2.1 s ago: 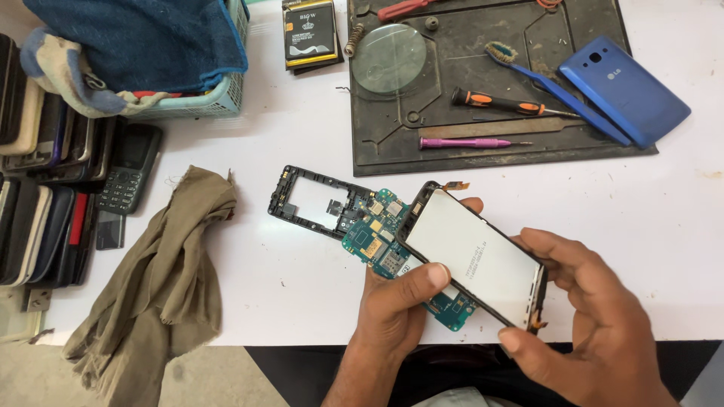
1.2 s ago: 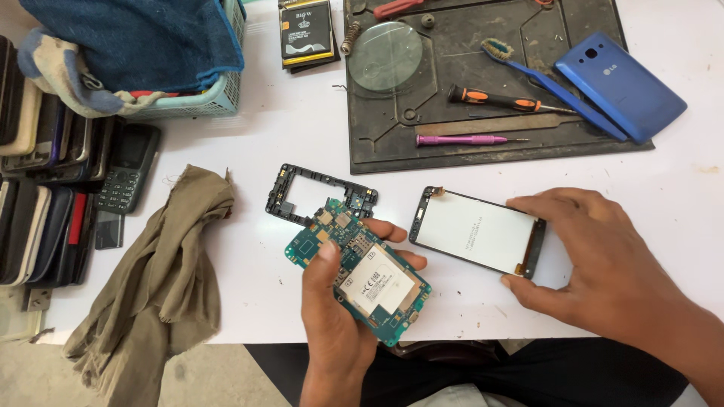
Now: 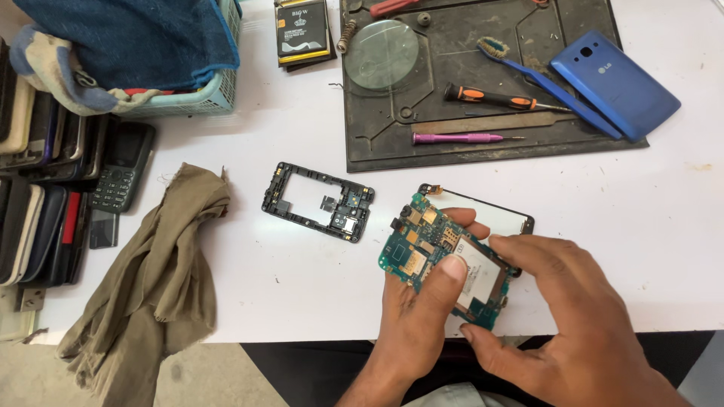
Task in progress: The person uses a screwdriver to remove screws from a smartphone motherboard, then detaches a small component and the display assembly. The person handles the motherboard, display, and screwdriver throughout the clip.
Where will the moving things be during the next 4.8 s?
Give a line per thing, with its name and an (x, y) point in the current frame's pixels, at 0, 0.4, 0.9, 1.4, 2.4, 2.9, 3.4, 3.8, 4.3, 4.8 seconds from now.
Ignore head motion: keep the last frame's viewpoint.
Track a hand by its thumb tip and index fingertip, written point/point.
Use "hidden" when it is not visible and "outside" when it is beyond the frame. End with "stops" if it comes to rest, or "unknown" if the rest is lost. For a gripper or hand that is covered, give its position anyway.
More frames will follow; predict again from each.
green phone motherboard: (445, 262) (480, 249) (559, 230) (499, 238) (590, 219) (584, 219) (545, 244) (451, 245) (447, 254) (432, 270)
orange and black screwdriver: (501, 99) (501, 99) (501, 99) (501, 99) (501, 99) (501, 99) (501, 99) (501, 99) (500, 100) (578, 82)
left hand: (454, 263)/(463, 219) (415, 261)/(441, 215) (370, 264)/(372, 250) (395, 271)/(388, 276) (411, 269)/(411, 252) (415, 266)/(415, 249) (482, 249)/(471, 227) (424, 237)/(436, 247) (425, 241)/(436, 244) (417, 250)/(425, 254)
right hand: (476, 334)/(500, 240) (510, 317)/(541, 234) (589, 297)/(588, 228) (537, 287)/(551, 218) (678, 242)/(573, 245) (670, 237)/(563, 238) (626, 261)/(525, 265) (603, 229)/(561, 224) (512, 117)/(510, 95) (570, 114)/(578, 108)

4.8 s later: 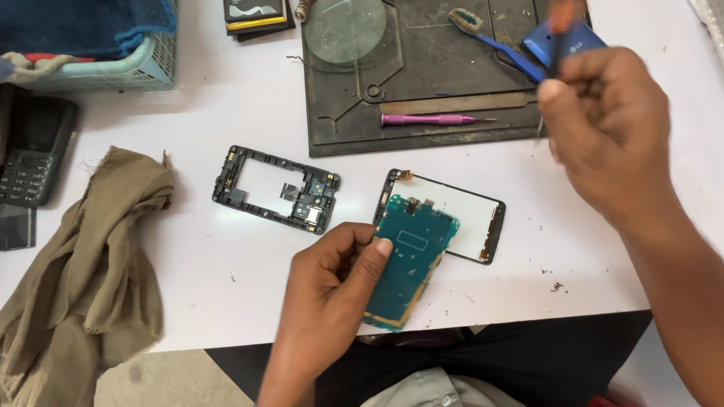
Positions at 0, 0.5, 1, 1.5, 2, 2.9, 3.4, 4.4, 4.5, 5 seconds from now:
green phone motherboard: (403, 262) (401, 279) (397, 286) (397, 290) (395, 280) stops
orange and black screwdriver: (553, 59) (561, 302) (539, 308) (532, 322) (540, 312) (529, 302) (529, 301) (534, 309) stops
left hand: (387, 241)/(395, 246) (396, 254)/(391, 260) (397, 262)/(390, 251) (399, 268)/(392, 258) (415, 305)/(392, 249) (396, 313)/(405, 248) stops
right hand: (546, 92)/(554, 86) (513, 284)/(520, 262) (495, 296)/(502, 275) (489, 305)/(496, 286) (496, 302)/(504, 283) (496, 298)/(498, 279) (497, 292)/(500, 278) (501, 302)/(499, 284) stops

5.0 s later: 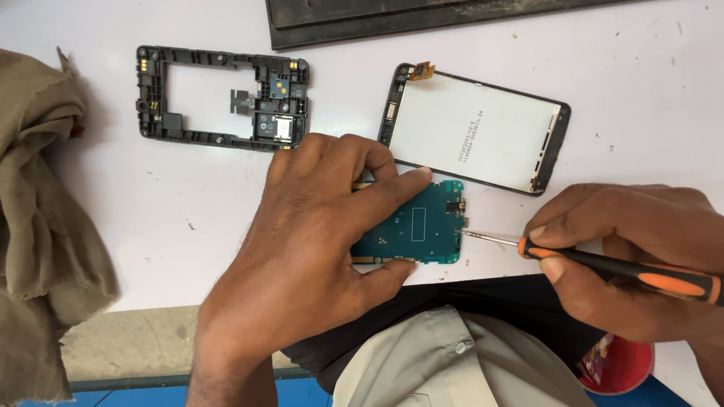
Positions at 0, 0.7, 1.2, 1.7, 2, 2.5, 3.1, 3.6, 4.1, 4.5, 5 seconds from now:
orange and black screwdriver: (602, 263) (595, 260) (598, 262) (605, 262) (602, 263) (604, 259) (597, 250) stops

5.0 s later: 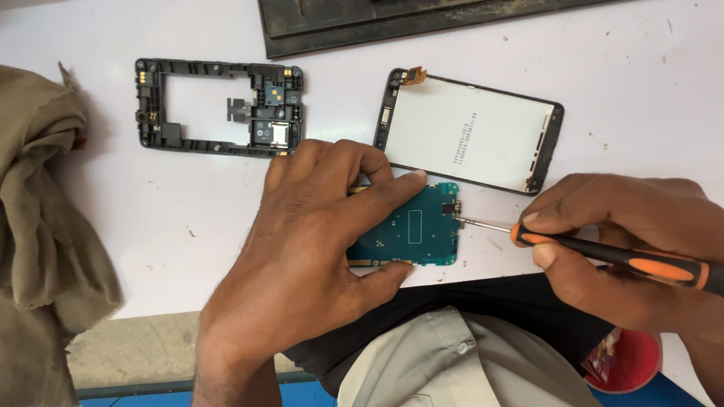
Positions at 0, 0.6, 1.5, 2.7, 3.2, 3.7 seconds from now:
orange and black screwdriver: (594, 250) (600, 252) (599, 252) (601, 252) (596, 264) (598, 265)
right hand: (545, 244)/(547, 221) (551, 246)/(552, 224) (548, 250)/(550, 222) (549, 246)/(554, 222) (550, 263)/(552, 237) (550, 264)/(553, 238)

